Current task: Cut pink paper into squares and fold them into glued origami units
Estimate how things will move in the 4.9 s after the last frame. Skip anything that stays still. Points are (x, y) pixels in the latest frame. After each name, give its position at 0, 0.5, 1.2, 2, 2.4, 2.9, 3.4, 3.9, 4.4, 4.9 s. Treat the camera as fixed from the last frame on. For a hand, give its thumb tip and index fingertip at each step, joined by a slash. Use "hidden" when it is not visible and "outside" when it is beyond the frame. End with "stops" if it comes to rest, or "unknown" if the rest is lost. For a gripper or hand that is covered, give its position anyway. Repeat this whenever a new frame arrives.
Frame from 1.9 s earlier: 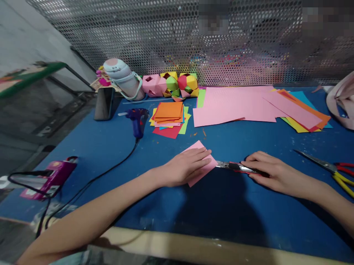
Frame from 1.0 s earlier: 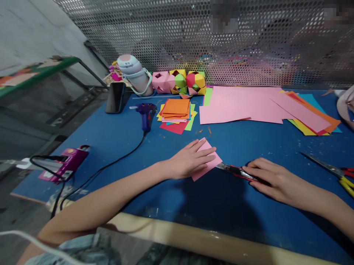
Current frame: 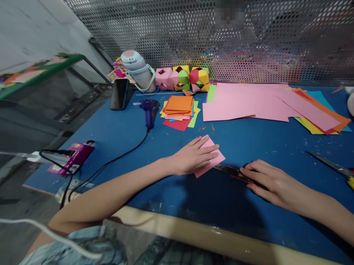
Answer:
red and black utility knife: (241, 175) (239, 178) (233, 181) (226, 185) (224, 186) (224, 186) (246, 164) (253, 155) (268, 158) (268, 158)
small folded pink paper square: (207, 156) (208, 156) (207, 156) (207, 156) (207, 156) (207, 156) (207, 155) (207, 157) (207, 158) (207, 134)
left hand: (208, 163)/(218, 156) (208, 163)/(217, 156) (209, 163)/(218, 156) (209, 163)/(218, 156) (209, 163)/(219, 156) (209, 163)/(219, 156) (209, 163)/(219, 152) (209, 165)/(213, 155) (208, 165)/(214, 149) (198, 136)/(194, 119)
right hand: (252, 185)/(238, 174) (249, 189)/(236, 177) (245, 192)/(231, 179) (240, 195)/(227, 186) (239, 196)/(225, 185) (240, 196)/(225, 186) (260, 175)/(247, 164) (252, 158)/(243, 151) (218, 140)/(218, 139) (217, 133)/(217, 124)

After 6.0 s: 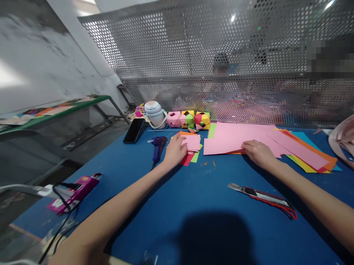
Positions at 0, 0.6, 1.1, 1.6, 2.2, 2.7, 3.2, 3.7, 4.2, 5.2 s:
red and black utility knife: (260, 196) (260, 196) (256, 195) (268, 161) stops
pink paper strip: (226, 146) (221, 172) (208, 174) (206, 174) (215, 176) (210, 182) stops
left hand: (186, 146)/(188, 140) (207, 156)/(211, 151) (205, 163)/(204, 155) (202, 163)/(201, 155) (207, 172)/(208, 160) (202, 168)/(209, 164) (199, 170)/(208, 162) (195, 176)/(199, 175) (193, 180)/(198, 177) (192, 180)/(198, 176)
right hand: (244, 149)/(240, 150) (250, 166)/(237, 165) (243, 186)/(237, 166) (254, 156)/(253, 155) (232, 163)/(229, 163) (218, 189)/(215, 192) (216, 194)/(212, 196) (216, 195)/(214, 197) stops

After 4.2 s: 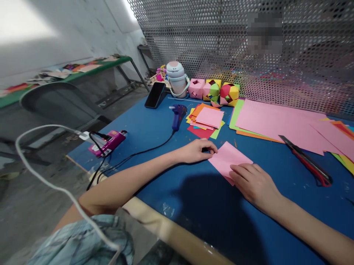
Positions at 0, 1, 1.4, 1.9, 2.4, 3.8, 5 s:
left hand: (211, 155)/(217, 154) (211, 155)/(217, 154) (211, 156)/(216, 154) (220, 166)/(222, 170) (220, 169)/(221, 173) (234, 222)/(233, 186) (233, 223)/(234, 187)
right hand: (235, 177)/(230, 175) (234, 178)/(229, 175) (234, 179)/(228, 175) (232, 176)/(230, 176) (239, 180)/(234, 182) (237, 175)/(227, 167) (247, 179)/(237, 164)

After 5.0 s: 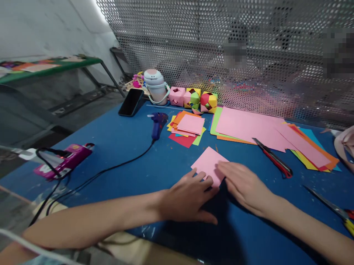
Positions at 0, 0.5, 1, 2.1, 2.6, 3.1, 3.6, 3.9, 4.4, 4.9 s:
left hand: (218, 229)/(218, 192) (217, 229)/(220, 190) (217, 233)/(220, 189) (217, 232)/(220, 189) (217, 231)/(219, 190) (213, 201)/(213, 190) (202, 179)/(204, 175) (198, 168)/(201, 163) (202, 174)/(202, 161) (201, 174)/(203, 159)
right hand: (228, 182)/(218, 169) (205, 186)/(199, 160) (205, 174)/(204, 150) (202, 172)/(197, 154) (209, 144)/(207, 132) (212, 152)/(207, 147) (215, 159)/(209, 154) (216, 159)/(210, 154) (213, 154)/(208, 147) (208, 150)/(204, 143)

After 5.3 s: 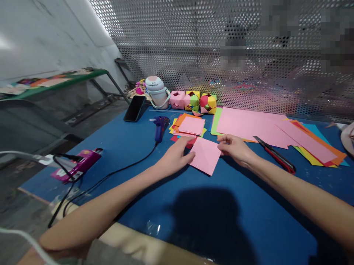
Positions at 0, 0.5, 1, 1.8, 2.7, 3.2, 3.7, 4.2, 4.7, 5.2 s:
red and black utility knife: (275, 155) (275, 155) (275, 155) (275, 155) (275, 155) (272, 152) (237, 144) (239, 151) (240, 154) (230, 143)
pink paper strip: (205, 155) (202, 163) (201, 166) (203, 168) (201, 161) (201, 160) (197, 161) (197, 161) (197, 162) (201, 165)
left hand: (195, 153)/(196, 139) (194, 156)/(199, 141) (196, 157)/(201, 143) (199, 160)/(205, 143) (200, 154)/(195, 157) (195, 155)/(193, 155) (192, 155)/(197, 154) (193, 155)/(196, 154) (192, 155)/(191, 151) (200, 155)/(196, 154)
right hand: (217, 148)/(217, 142) (216, 157)/(216, 156) (216, 158)/(212, 152) (215, 161)/(210, 155) (224, 153)/(221, 148) (273, 159)/(272, 157) (240, 151)/(231, 145) (240, 157)/(230, 154) (245, 157)/(236, 155) (232, 149)/(224, 143)

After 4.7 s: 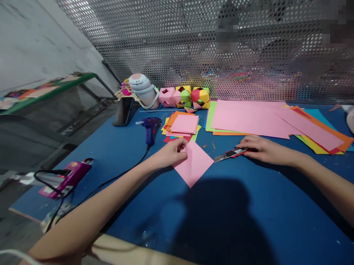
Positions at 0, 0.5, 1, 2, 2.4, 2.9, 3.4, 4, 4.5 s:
red and black utility knife: (235, 153) (222, 143) (230, 154) (241, 167) (242, 168) (242, 169) (241, 173) (243, 177) (241, 179)
pink paper strip: (192, 163) (196, 166) (199, 170) stops
left hand: (186, 155)/(185, 151) (194, 156)/(191, 154) (194, 159)/(194, 158) (205, 181)/(214, 177) (205, 181)/(214, 177) (205, 182)/(214, 177) (206, 182)/(214, 174) (206, 177)/(210, 175) (206, 177)/(211, 172)
right hand: (244, 153)/(233, 150) (229, 145)/(220, 140) (236, 156)/(227, 152) (252, 169)/(240, 162) (252, 170)/(240, 164) (252, 173)/(240, 166) (254, 177)/(241, 168) (254, 182)/(241, 172) (253, 185)/(241, 176)

